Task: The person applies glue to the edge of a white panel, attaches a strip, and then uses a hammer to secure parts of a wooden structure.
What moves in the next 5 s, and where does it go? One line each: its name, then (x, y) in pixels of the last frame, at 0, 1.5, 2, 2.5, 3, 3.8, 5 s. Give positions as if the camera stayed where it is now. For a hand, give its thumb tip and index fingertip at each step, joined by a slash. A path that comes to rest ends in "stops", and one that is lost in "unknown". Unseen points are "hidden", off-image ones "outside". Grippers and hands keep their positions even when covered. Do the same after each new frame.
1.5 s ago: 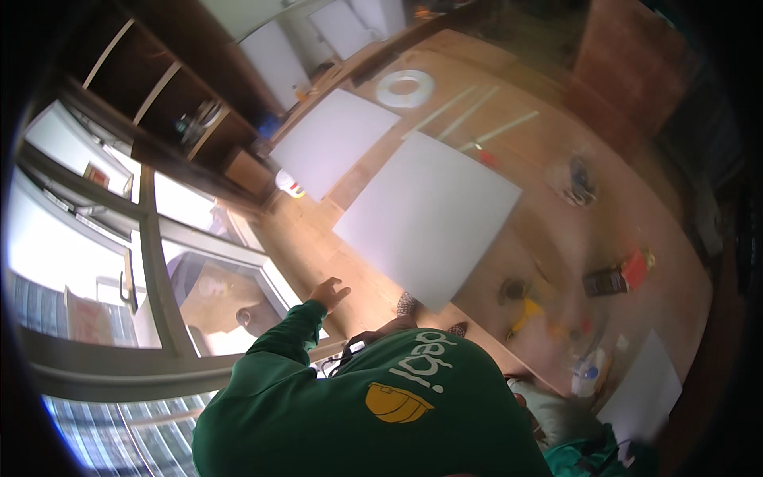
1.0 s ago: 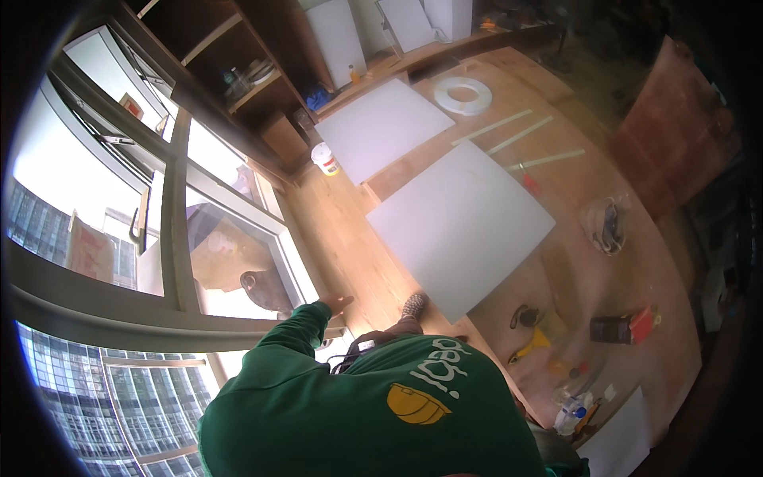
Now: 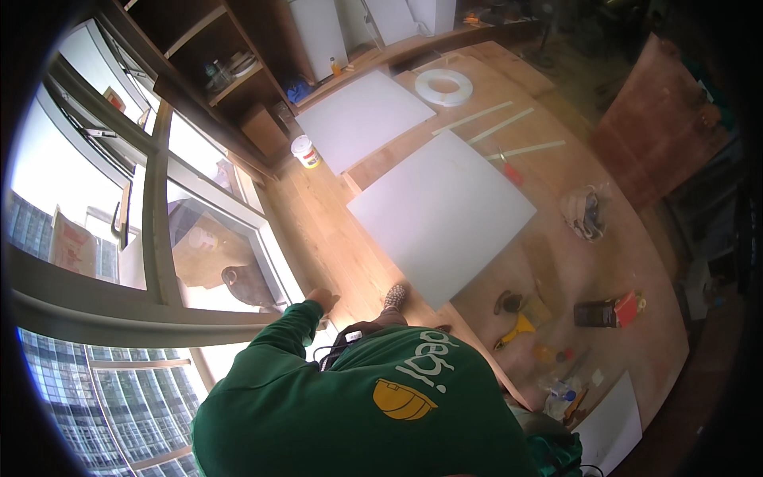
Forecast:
left hand: (340, 296)/(329, 307) (310, 265)/(308, 263) (312, 209)/(313, 213) (267, 209)/(269, 210) (257, 163)/(256, 165) (267, 124)/(269, 126) (271, 113)/(269, 116)
right hand: (479, 392)/(486, 403) (469, 384)/(471, 401) (425, 303)/(433, 318) (387, 248)/(396, 239) (335, 204)/(341, 209) (283, 190)/(290, 197) (283, 206)/(283, 209)

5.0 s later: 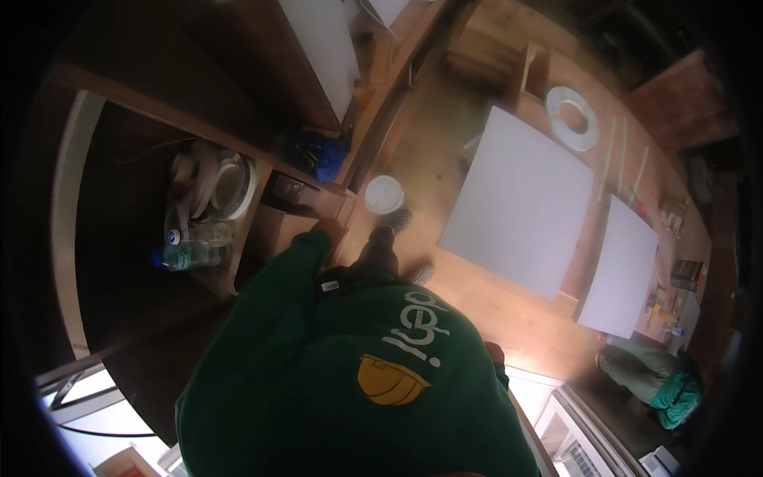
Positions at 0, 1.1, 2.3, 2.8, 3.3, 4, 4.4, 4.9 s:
wooden hand plane: hidden hidden hidden hidden hidden (316, 126) (457, 168) (554, 308)
left hand: (348, 230)/(338, 231) (351, 143)/(348, 141) (357, 134)/(354, 134) (351, 131)/(349, 131) (330, 119)/(329, 120) (327, 137)/(318, 131) (433, 153)/(434, 154) (528, 269)/(524, 292)
right hand: (477, 346)/(477, 347) (458, 353)/(459, 357) (457, 354)/(458, 363) (455, 350)/(455, 357) (437, 354)/(439, 358) (451, 346)/(450, 346) (493, 315)/(490, 305) (567, 355)/(574, 312)

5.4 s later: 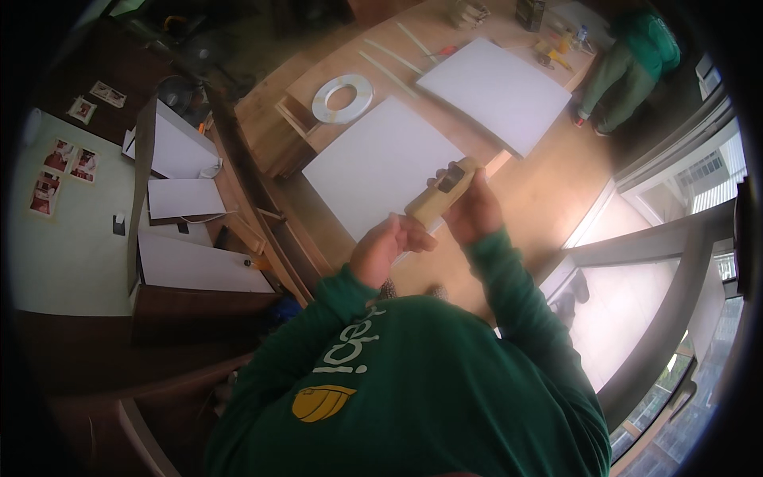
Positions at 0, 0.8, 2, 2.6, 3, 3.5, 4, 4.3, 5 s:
wooden hand plane: (441, 193) (433, 216) (464, 255) (422, 270) (415, 266) (421, 257) (431, 249) (435, 243) (461, 224)
left hand: (393, 216)/(424, 224) (404, 236)/(414, 243) (393, 273)/(393, 264) (435, 184)/(435, 169) (441, 182)/(443, 161) stops
right hand: (487, 169)/(454, 165) (464, 202)/(445, 187) (471, 230)/(458, 230) (418, 256)/(421, 260) (412, 258)/(415, 258) (419, 252)/(421, 256) (429, 244)/(432, 250) (434, 239)/(435, 246) (457, 218)/(458, 224)

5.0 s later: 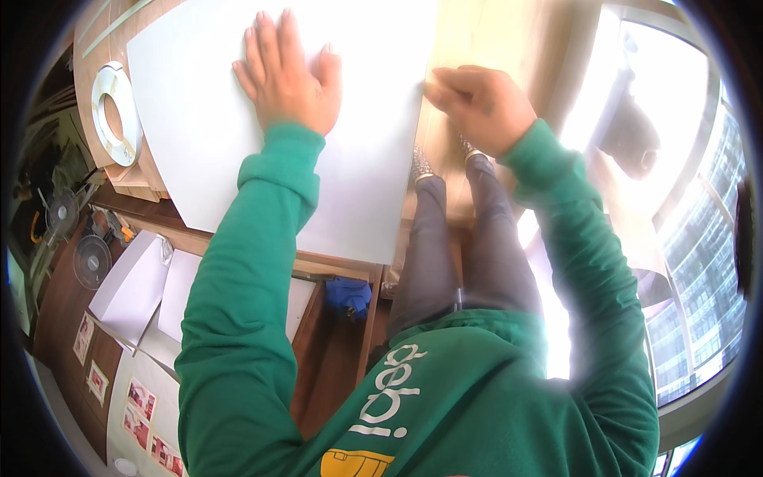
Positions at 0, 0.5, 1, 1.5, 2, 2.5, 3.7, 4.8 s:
wooden hand plane: (448, 93) (451, 41) (462, 4) outside outside (448, 41) (425, 150) (424, 212)
right hand: (432, 91)/(440, 95) (439, 40)/(446, 42) (447, 1)/(451, 4) outside outside (429, 44)/(434, 50) (410, 155)/(420, 155) (411, 216)/(419, 208)

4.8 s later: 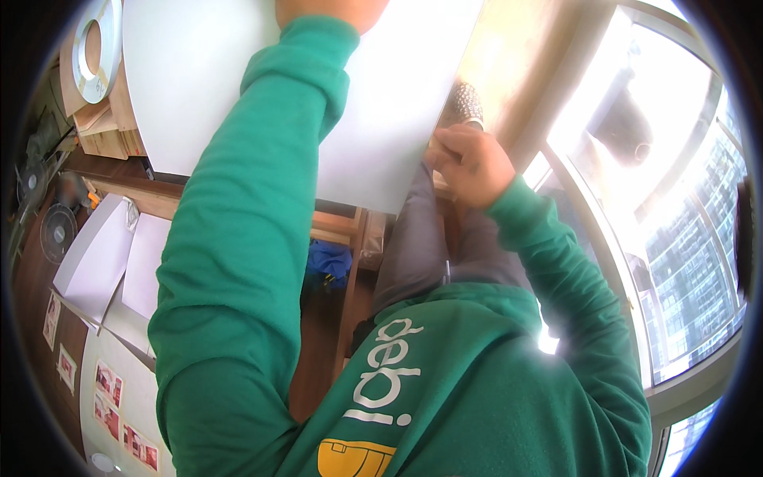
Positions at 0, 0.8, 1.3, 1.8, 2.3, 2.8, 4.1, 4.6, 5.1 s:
wooden hand plane: (446, 155) (447, 178) (438, 200) (413, 217) (417, 210) (450, 215) (427, 230) (425, 224) (425, 218)
left hand: outside outside outside outside outside (352, 223)/(356, 216) (391, 204)/(391, 215) (386, 198)/(389, 185) (385, 198)/(393, 187)
right hand: (431, 157)/(438, 152) (446, 176)/(433, 158) (429, 198)/(426, 178) (402, 222)/(405, 203) (405, 215)/(408, 197) (442, 204)/(446, 189) (406, 217)/(413, 200) (409, 212)/(415, 196) (417, 188)/(422, 173)

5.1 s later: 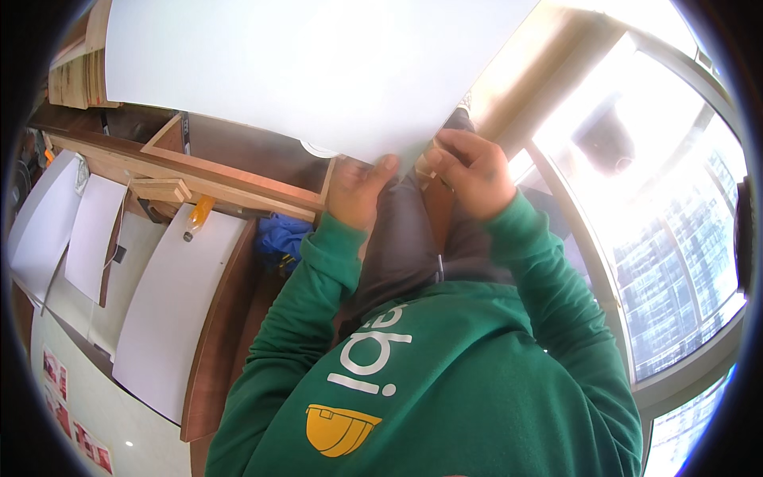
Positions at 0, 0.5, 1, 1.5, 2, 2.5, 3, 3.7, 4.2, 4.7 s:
wooden hand plane: (435, 186) (444, 173) (428, 171) (454, 125) (482, 100) (510, 63) (535, 12) (664, 32) hidden hidden
left hand: (392, 156)/(398, 148) (386, 164)/(391, 153) outside outside outside outside outside outside outside outside
right hand: (434, 148)/(437, 135) (436, 147)/(440, 127) (410, 175)/(417, 153) (443, 126)/(447, 112) (471, 96)/(476, 94) (504, 48)/(498, 46) (525, 2)/outside (636, 2)/outside unknown

